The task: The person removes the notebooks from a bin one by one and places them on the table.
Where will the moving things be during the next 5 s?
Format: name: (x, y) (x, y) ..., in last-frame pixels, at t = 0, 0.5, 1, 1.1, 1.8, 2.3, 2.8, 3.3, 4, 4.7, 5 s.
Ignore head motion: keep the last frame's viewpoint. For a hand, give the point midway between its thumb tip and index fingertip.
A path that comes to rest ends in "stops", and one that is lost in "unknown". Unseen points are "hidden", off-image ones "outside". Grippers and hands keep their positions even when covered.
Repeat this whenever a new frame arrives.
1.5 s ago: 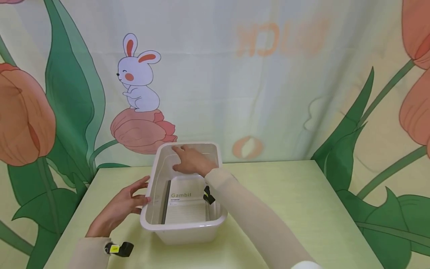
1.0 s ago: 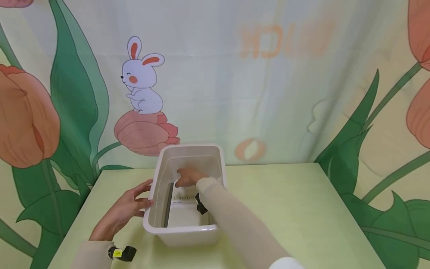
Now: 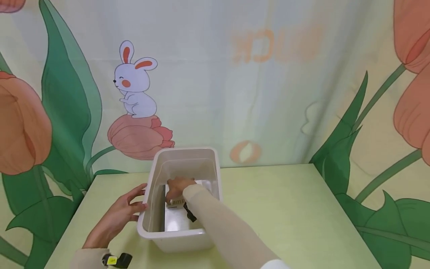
cream Gambit notebook with dark spine: (183, 210) (184, 209) (186, 205) (187, 203) (179, 179) (184, 159) (242, 148) (266, 171) (251, 188) (247, 191) (247, 192)
right hand: (170, 188) (167, 186) (168, 175) (167, 173) (158, 151) (164, 129) (218, 122) (240, 147) (227, 161) (222, 167) (222, 166)

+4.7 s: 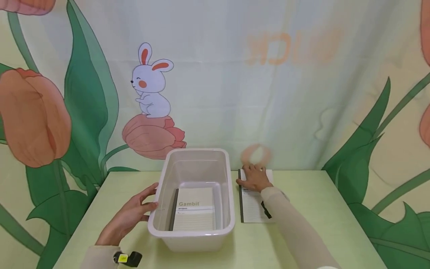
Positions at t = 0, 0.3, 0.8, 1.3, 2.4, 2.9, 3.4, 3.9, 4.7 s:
right hand: (232, 170) (232, 170) (236, 166) (239, 160) (196, 142) (184, 160) (181, 175) (179, 183) (182, 186)

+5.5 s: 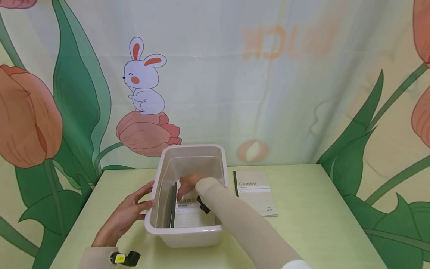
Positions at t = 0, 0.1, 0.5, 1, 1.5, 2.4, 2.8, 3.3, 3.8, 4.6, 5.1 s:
cream Gambit notebook with dark spine: (193, 206) (193, 206) (196, 205) (196, 199) (190, 173) (269, 158) (295, 178) (303, 193) (298, 191) (292, 194) (293, 195)
right hand: (180, 187) (180, 187) (177, 182) (174, 172) (168, 144) (239, 130) (264, 151) (271, 166) (266, 164) (259, 164) (261, 163)

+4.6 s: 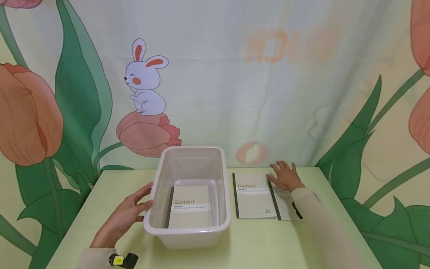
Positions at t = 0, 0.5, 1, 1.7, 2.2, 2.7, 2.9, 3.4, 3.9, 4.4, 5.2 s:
right hand: (258, 167) (260, 165) (252, 154) (221, 146) (192, 150) (180, 160) (180, 166) (182, 182) (177, 185) (178, 187) (172, 184)

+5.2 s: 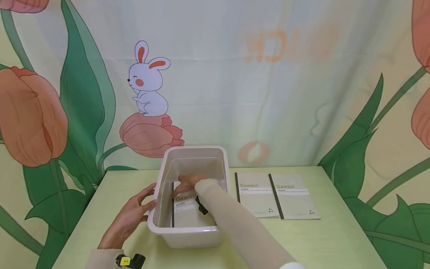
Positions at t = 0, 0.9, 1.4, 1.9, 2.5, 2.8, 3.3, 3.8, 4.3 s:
cream Gambit notebook with dark spine: (193, 207) (195, 190) (189, 175) (228, 162) (273, 196) (269, 218) (268, 234) (269, 241) (268, 241)
right hand: (175, 184) (172, 158) (168, 145) (204, 133) (246, 165) (242, 185) (237, 198) (236, 205) (241, 190)

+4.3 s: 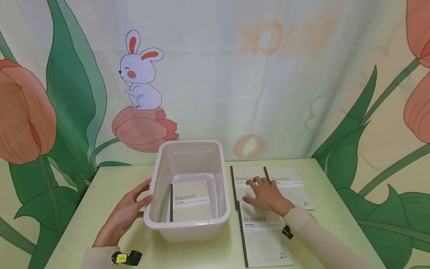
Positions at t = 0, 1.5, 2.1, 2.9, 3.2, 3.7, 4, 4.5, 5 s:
right hand: (237, 184) (193, 141) (176, 157) (179, 168) (174, 173) (174, 181) (175, 184) (177, 185) (173, 183)

